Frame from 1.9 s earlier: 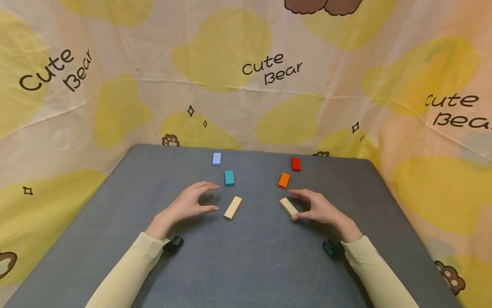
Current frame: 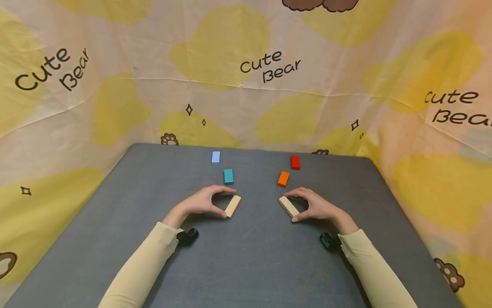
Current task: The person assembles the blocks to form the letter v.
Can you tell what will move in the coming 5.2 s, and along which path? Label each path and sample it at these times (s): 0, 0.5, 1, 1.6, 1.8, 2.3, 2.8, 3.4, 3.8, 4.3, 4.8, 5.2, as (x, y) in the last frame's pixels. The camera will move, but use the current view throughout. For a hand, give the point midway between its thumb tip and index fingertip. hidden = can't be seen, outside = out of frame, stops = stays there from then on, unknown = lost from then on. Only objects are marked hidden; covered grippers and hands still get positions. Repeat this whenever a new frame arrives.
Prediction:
long plain wooden block: (233, 206) (233, 206) (233, 206) (232, 207) (232, 207) (233, 207) (233, 207) (232, 207) (227, 206) (223, 207) (216, 207) (214, 208)
left hand: (228, 204) (230, 206) (230, 207) (230, 207) (230, 207) (231, 206) (231, 207) (230, 206) (225, 206) (220, 207) (215, 207) (213, 208)

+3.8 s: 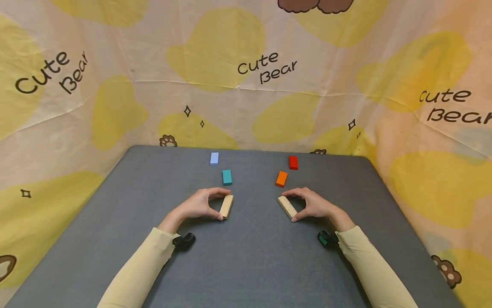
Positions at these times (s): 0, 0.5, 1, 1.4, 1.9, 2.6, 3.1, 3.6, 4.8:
long plain wooden block: (226, 206) (222, 207) (215, 207) (213, 208) (213, 208) (211, 211) (205, 211) (203, 212) (207, 218)
left hand: (224, 206) (219, 206) (213, 207) (212, 208) (212, 209) (209, 211) (204, 212) (203, 213) (207, 219)

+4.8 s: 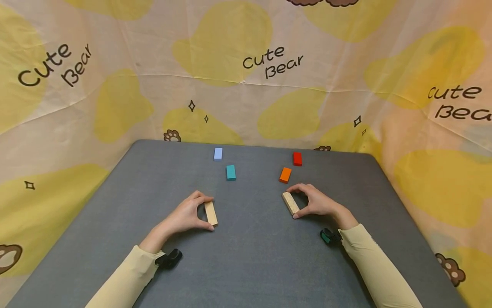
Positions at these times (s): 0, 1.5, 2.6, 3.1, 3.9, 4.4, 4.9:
long plain wooden block: (291, 204) (290, 203) (282, 201) (275, 203) (259, 206) (251, 208) (242, 208)
right hand: (288, 204) (287, 203) (279, 203) (270, 205) (255, 208) (247, 211) (238, 211)

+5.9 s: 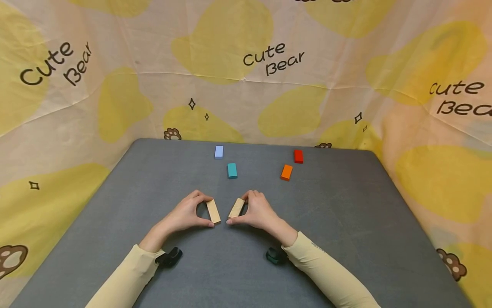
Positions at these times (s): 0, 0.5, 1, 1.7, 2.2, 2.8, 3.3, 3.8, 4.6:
right hand: (232, 211) (229, 212) (229, 213) (232, 213) (231, 213) (229, 214) (229, 214) (230, 212) (242, 201)

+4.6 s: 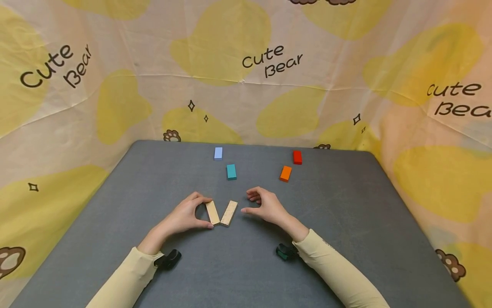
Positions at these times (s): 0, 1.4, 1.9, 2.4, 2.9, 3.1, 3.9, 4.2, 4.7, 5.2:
right hand: (241, 202) (280, 173) (288, 170) (288, 170) (285, 172) stops

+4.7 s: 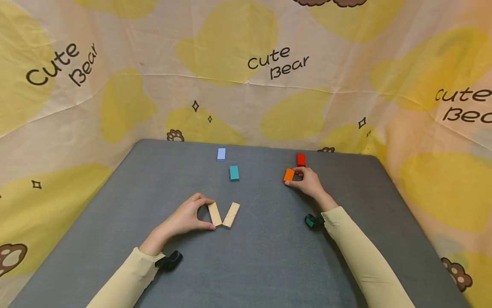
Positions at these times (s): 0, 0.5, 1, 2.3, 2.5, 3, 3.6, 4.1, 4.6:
orange block: (288, 175) (289, 175) (290, 175) (278, 178) (275, 179) (266, 182) (258, 183) (251, 186) (247, 188)
right hand: (288, 177) (288, 176) (289, 176) (276, 180) (273, 181) (264, 185) (256, 186) (250, 188) (245, 191)

